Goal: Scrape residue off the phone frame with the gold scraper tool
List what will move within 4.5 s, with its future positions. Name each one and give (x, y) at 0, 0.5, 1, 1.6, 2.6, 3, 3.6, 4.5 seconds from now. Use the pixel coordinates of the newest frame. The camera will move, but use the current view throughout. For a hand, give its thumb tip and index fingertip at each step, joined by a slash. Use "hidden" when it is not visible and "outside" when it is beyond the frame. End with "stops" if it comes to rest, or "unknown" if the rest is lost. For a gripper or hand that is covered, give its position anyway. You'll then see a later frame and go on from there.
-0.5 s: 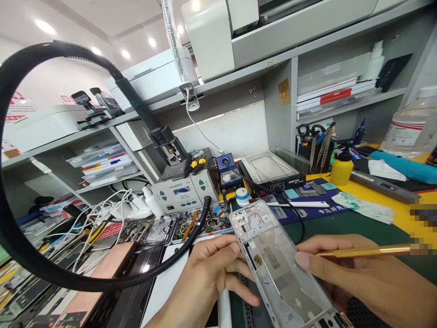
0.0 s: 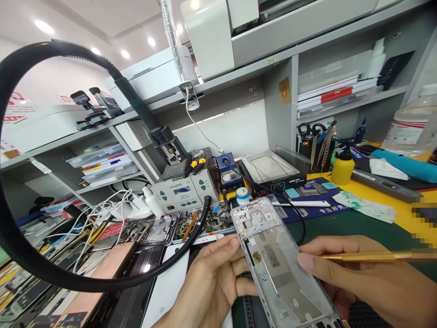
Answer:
silver phone frame: (279, 270) (277, 270) (275, 269) (276, 269) (282, 275) (283, 275) (283, 281) (274, 298)
gold scraper tool: (362, 257) (366, 264) (367, 269) (367, 267) (351, 263) (350, 259) (339, 253) (340, 279)
left hand: (242, 236)/(264, 236) (243, 236)/(262, 235) (243, 234)/(274, 242) (243, 235)/(275, 242) (250, 238)/(277, 253) (251, 239)/(288, 254) (274, 268)/(267, 256) (255, 275)/(237, 240)
right hand: (290, 269)/(289, 267) (290, 270)/(295, 284) (290, 277)/(295, 287) (294, 282)/(302, 292) (289, 281)/(305, 298) (290, 284)/(309, 298) (285, 263)/(290, 271) (294, 290)/(308, 321)

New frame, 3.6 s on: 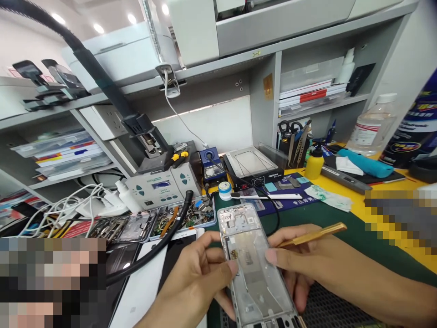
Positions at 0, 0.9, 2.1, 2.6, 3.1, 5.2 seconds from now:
silver phone frame: (255, 268) (248, 284) (247, 282) (249, 282) (249, 282) (251, 278)
gold scraper tool: (305, 239) (304, 261) (306, 272) (306, 274) (303, 275) (297, 258)
left hand: (248, 257)/(243, 246) (232, 264)/(217, 232) (229, 282)/(235, 263) (232, 310)/(246, 312) (229, 306)/(244, 310) (234, 291)/(242, 281)
right hand: (259, 251)/(264, 258) (265, 275)/(276, 302) (263, 286)/(266, 300) (263, 288)/(272, 308) (262, 289)/(266, 309) (259, 278)/(264, 286)

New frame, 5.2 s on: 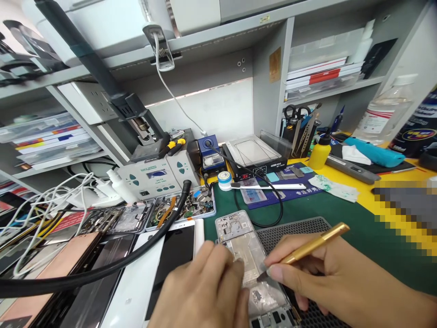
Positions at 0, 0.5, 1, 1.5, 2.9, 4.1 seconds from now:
silver phone frame: (253, 271) (253, 273) (254, 272) (245, 265) stops
gold scraper tool: (303, 251) (301, 246) (299, 240) (303, 236) (300, 228) (302, 231)
left hand: (235, 285)/(244, 274) (243, 286)/(246, 298) (245, 286)/(251, 310) (229, 285)/(239, 302) (224, 303)/(213, 311) (272, 325)/(247, 312)
right hand: (262, 272)/(267, 279) (266, 266)/(269, 280) (271, 253)/(270, 264) (271, 257)/(269, 263) (266, 253)/(267, 252) (269, 257)/(272, 259)

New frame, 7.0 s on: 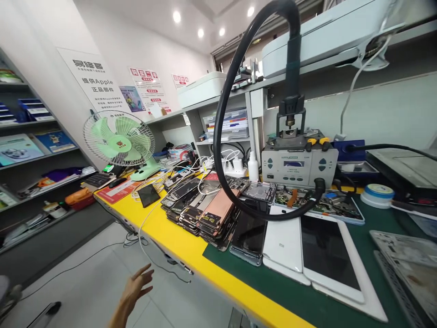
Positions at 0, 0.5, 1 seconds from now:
silver phone frame: (414, 278) (414, 278) outside

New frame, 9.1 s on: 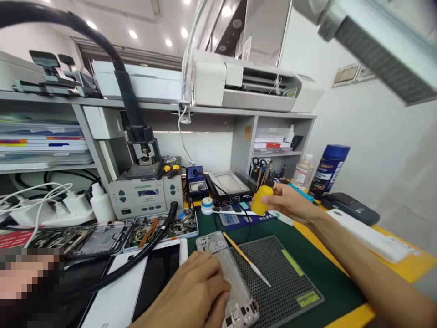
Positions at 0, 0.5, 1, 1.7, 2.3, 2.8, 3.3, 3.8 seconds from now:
yellow squeeze bottle: (262, 200) (278, 266) (279, 281) stops
left hand: (221, 291)/(232, 303) (216, 266)/(226, 271) (218, 276)/(219, 292) (220, 278)/(228, 283) (220, 279)/(220, 294) (220, 279)/(220, 292) (220, 280)/(220, 297) (232, 289)/(228, 287)
right hand: (256, 199)/(251, 196) (306, 294)/(271, 269) (299, 313)/(266, 279) (294, 302)/(266, 276) (291, 306)/(268, 280) (290, 306)/(268, 277) (280, 302)/(261, 278) (289, 305)/(270, 279)

